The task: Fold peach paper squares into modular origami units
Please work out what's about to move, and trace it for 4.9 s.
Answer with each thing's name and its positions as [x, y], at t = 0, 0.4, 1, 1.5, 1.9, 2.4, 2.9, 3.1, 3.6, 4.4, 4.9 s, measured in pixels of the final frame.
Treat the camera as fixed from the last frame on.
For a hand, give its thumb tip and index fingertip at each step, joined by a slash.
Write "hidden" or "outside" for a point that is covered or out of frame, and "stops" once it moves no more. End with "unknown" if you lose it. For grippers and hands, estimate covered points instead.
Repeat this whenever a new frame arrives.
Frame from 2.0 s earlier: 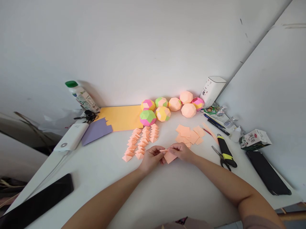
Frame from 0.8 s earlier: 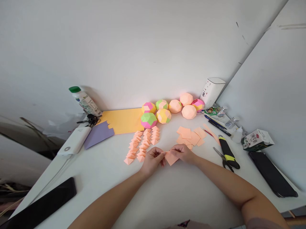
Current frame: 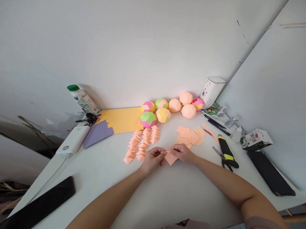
left hand: [166, 151]/[165, 153] [165, 150]/[163, 153] [167, 152]/[164, 157] [167, 152]/[164, 157] [167, 153]/[163, 158] [167, 152]/[163, 156] [164, 151]/[162, 154] [162, 150]/[160, 153] [163, 148]/[162, 146] [162, 149]/[161, 147] [164, 151]/[160, 150]
right hand: [170, 152]/[170, 155] [169, 153]/[170, 154] [169, 153]/[173, 157] [169, 154]/[170, 155] [172, 153]/[172, 154] [169, 154]/[170, 157] [171, 150]/[173, 153] [172, 148]/[173, 152] [170, 149]/[167, 148] [169, 155]/[164, 153] [167, 157]/[169, 156]

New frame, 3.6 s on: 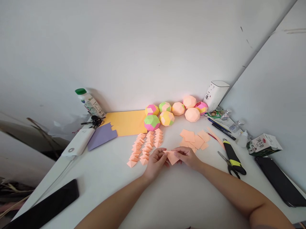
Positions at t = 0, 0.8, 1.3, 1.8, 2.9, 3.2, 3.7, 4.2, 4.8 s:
left hand: [168, 152]/[166, 150] [167, 153]/[166, 151] [169, 156]/[164, 154] [170, 160]/[171, 151] [170, 159]/[175, 156] [170, 159]/[176, 157] [171, 160]/[176, 163] [172, 160]/[174, 166] [172, 160]/[174, 166]
right hand: [175, 153]/[171, 152] [173, 159]/[169, 157] [172, 162]/[174, 161] [173, 160]/[176, 161] [174, 158]/[174, 156] [174, 157]/[173, 157] [174, 158]/[175, 159] stops

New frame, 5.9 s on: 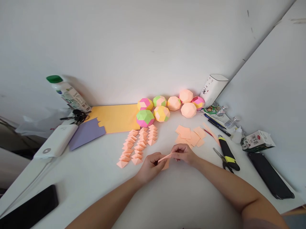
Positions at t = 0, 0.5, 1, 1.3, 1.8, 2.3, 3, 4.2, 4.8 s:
left hand: [166, 159]/[167, 165] [166, 156]/[165, 162] [166, 158]/[160, 166] stops
right hand: [171, 155]/[173, 156] [173, 151]/[175, 153] [175, 151]/[184, 151] [176, 151]/[187, 150] [176, 153]/[188, 152] [176, 154]/[187, 153] [176, 154]/[187, 153] [175, 154]/[186, 153] [175, 151]/[181, 154]

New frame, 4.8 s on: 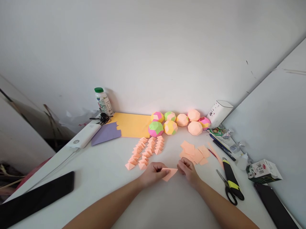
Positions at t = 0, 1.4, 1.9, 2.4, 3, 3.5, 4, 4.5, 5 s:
left hand: [169, 170]/[162, 176] [171, 171]/[168, 179] [169, 169]/[169, 172] [168, 166]/[168, 166] [169, 164]/[167, 168] [167, 162]/[165, 169] [166, 162]/[168, 167] [167, 166]/[166, 171] [168, 172]/[166, 173]
right hand: [178, 164]/[183, 168] [171, 172]/[168, 174] [171, 169]/[168, 173] [171, 167]/[169, 168] [171, 167]/[169, 168] [172, 166]/[169, 168] [172, 166]/[169, 168] [171, 167]/[169, 170] [170, 171]/[169, 175]

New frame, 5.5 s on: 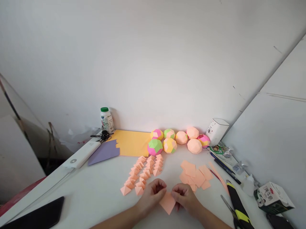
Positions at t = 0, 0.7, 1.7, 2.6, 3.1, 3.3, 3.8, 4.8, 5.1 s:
peach paper square: [168, 202] [168, 204] [168, 200] [167, 196] [168, 203] [169, 197] [168, 198] [169, 187] [169, 187]
left hand: [167, 191]/[164, 192] [166, 197]/[165, 198] [164, 195]/[163, 195] [165, 185]/[161, 191] [171, 193]/[166, 197] [170, 190]/[164, 195] [169, 191]/[165, 196] [167, 189]/[163, 190] [166, 188]/[161, 194]
right hand: [171, 193]/[173, 198] [173, 196]/[174, 197] [176, 192]/[177, 193] [174, 185]/[175, 189] [172, 190]/[174, 192] [172, 189]/[173, 187] [170, 193]/[173, 197] [172, 186]/[174, 191] [174, 185]/[176, 190]

